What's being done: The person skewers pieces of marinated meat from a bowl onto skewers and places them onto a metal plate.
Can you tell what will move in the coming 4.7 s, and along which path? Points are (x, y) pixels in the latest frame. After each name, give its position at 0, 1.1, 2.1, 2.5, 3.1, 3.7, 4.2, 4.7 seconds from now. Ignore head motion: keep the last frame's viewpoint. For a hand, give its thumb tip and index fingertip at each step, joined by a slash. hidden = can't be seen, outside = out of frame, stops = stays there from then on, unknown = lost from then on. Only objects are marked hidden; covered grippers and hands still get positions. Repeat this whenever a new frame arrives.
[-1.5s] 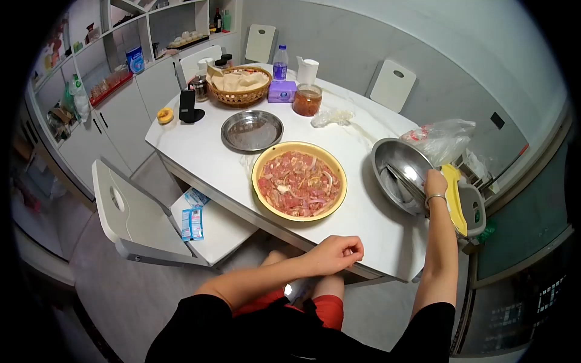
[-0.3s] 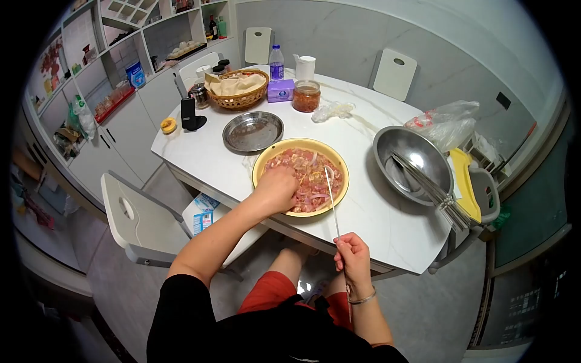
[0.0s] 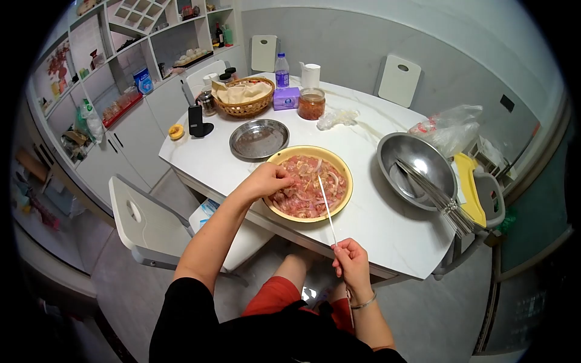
flat metal skewer: (335, 240) (320, 244) (317, 239) (317, 240) (315, 240) (317, 234) (325, 231) (338, 235)
marinated meat piece: (287, 185) (294, 178) (297, 175) (301, 178) (301, 180) (308, 185) (316, 184) (332, 194)
left hand: (293, 183)/(289, 189) (293, 183)/(295, 181) (298, 176)/(298, 173) (300, 179)/(302, 172) (299, 182)/(298, 176) (304, 188)/(307, 185) (303, 184)/(308, 176) (267, 175)/(266, 171)
right hand: (336, 247)/(334, 249) (320, 249)/(320, 251) (317, 246)/(318, 250) (317, 247)/(320, 251) (317, 249)/(320, 251) (317, 238)/(318, 241) (326, 242)/(323, 235) (339, 251)/(336, 245)

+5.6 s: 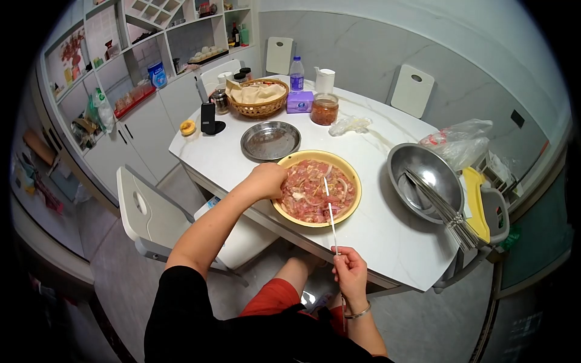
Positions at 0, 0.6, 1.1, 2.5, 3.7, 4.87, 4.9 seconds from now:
flat metal skewer: (335, 242) (332, 241) (331, 241) (331, 241) (324, 244) stops
marinated meat piece: (329, 199) (325, 198) (323, 198) (324, 198) (312, 201) stops
marinated meat piece: hidden (303, 175) (303, 183) (283, 186) (303, 178) (307, 179) (307, 179)
left hand: (277, 192)/(277, 187) (303, 177)/(302, 171) (305, 179)/(309, 175) (283, 187)/(280, 181) (303, 183)/(306, 177) (305, 179)/(310, 177) (305, 178)/(310, 176)
right hand: (336, 256)/(333, 250) (333, 256)/(330, 249) (332, 257)/(329, 250) (331, 256)/(329, 248) (324, 256)/(321, 251) stops

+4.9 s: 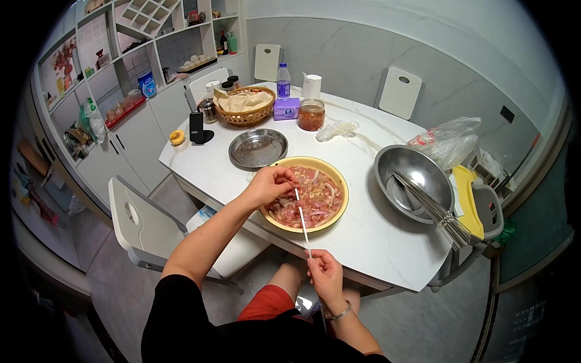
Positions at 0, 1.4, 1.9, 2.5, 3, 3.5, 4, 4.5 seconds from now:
flat metal skewer: (309, 249) (323, 231) (319, 235) (321, 234) (326, 234) (326, 233) (331, 221) (331, 220)
marinated meat piece: (300, 204) (317, 201) (312, 206) (315, 207) (321, 208) (321, 208) (325, 193) (325, 192)
marinated meat piece: (293, 185) (314, 193) (309, 198) (311, 200) (318, 201) (318, 201) (322, 186) (322, 186)
left hand: (291, 185)/(295, 183) (266, 188)/(265, 184) (266, 200)/(267, 192) (282, 184)/(283, 184) (289, 194)/(286, 189) (286, 187)/(292, 186) (278, 175)/(284, 167) (279, 175)/(282, 168)
right hand: (309, 259)/(306, 253) (322, 244)/(317, 236) (321, 248)/(315, 241) (322, 251)/(317, 241) (327, 251)/(323, 242) (327, 251)/(322, 242) (331, 233)/(329, 228) (329, 229)/(326, 225)

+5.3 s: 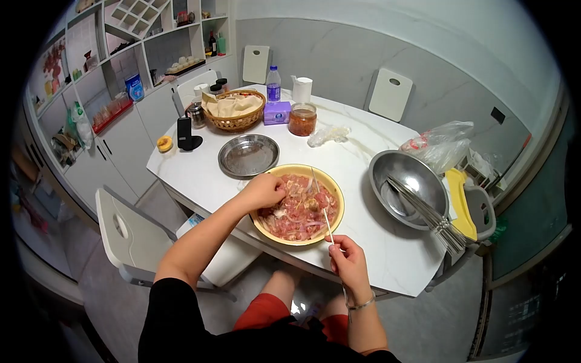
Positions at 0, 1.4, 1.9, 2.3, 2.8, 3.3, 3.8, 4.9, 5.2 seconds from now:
flat metal skewer: (330, 233) (319, 245) (318, 244) (316, 243) (319, 239) (335, 238) (333, 241) (327, 243) (327, 243)
marinated meat piece: (323, 205) (309, 220) (308, 218) (306, 216) (309, 210) (326, 209) (325, 212) (319, 215) (319, 216)
marinated meat piece: (320, 197) (305, 212) (304, 211) (303, 210) (304, 204) (323, 202) (322, 205) (317, 209) (316, 209)
marinated meat piece: (282, 189) (291, 181) (293, 182) (295, 185) (303, 194) (321, 195) (319, 199) (314, 202) (314, 202)
marinated meat piece: hidden hidden hidden hidden hidden hidden hidden (285, 218) (278, 195)
left hand: (282, 194)/(279, 192) (289, 187)/(295, 178) (290, 184)/(291, 180) (292, 184)/(291, 183) (298, 193)/(299, 191) (272, 220)/(274, 215) (276, 222)/(275, 217) (284, 224)/(281, 217) (281, 200)/(279, 200)
right hand: (330, 247)/(326, 240) (323, 261)/(317, 254) (321, 260)/(315, 254) (319, 258)/(313, 251) (321, 249)/(315, 244) (336, 250)/(331, 247) (335, 253)/(329, 249) (329, 257)/(323, 252) (329, 257)/(324, 253)

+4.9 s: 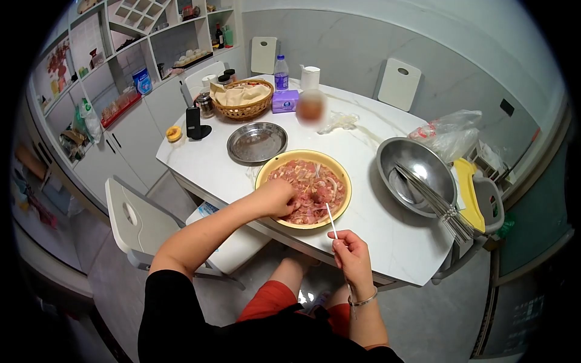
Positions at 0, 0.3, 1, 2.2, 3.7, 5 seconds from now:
flat metal skewer: (333, 227) (334, 227) (332, 228) (322, 234) (334, 229) hidden
marinated meat piece: (326, 199) (325, 200) (324, 199) (312, 207) (327, 201) hidden
marinated meat piece: (323, 192) (323, 192) (321, 193) (308, 200) (324, 195) hidden
marinated meat piece: (320, 185) (321, 185) (319, 185) (305, 193) hidden hidden
marinated meat piece: (292, 202) (285, 180) (292, 173) (296, 169) (320, 184) hidden
left hand: (292, 208)/(288, 201) (288, 184)/(287, 184) (293, 179)/(290, 181) (294, 174)/(297, 171) (282, 203)/(281, 196) (284, 174)/(288, 170)
right hand: (335, 241)/(329, 236) (336, 241)/(330, 237) (335, 242)/(329, 238) (325, 246)/(319, 243) (336, 243)/(331, 239) unknown

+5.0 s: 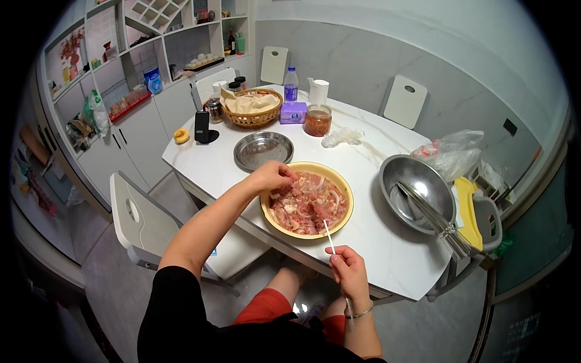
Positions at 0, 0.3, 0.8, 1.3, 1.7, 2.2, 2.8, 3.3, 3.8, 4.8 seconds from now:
flat metal skewer: hidden (331, 241) (328, 243) (324, 245) (321, 246) (320, 247) (320, 244) (331, 240) (334, 237) (333, 244)
marinated meat piece: hidden (325, 216) (320, 218) (316, 219) (312, 221) (311, 222) (311, 218) (322, 213) (327, 213) (325, 219)
marinated meat piece: hidden (321, 209) (316, 211) (311, 213) (307, 214) (307, 215) (308, 211) (318, 207) (323, 206) (321, 213)
marinated meat piece: (287, 188) (280, 185) (280, 186) (292, 188) (291, 188) (294, 186) (289, 184) (298, 188) (298, 190) (306, 185)
left hand: (289, 184)/(293, 181) (277, 188)/(280, 184) (280, 186)/(280, 184) (291, 183)/(295, 181) (293, 185)/(297, 180) (293, 190)/(298, 185) (289, 183)/(295, 174) (302, 182)/(301, 185) (303, 179)/(304, 184) (304, 186)/(302, 186)

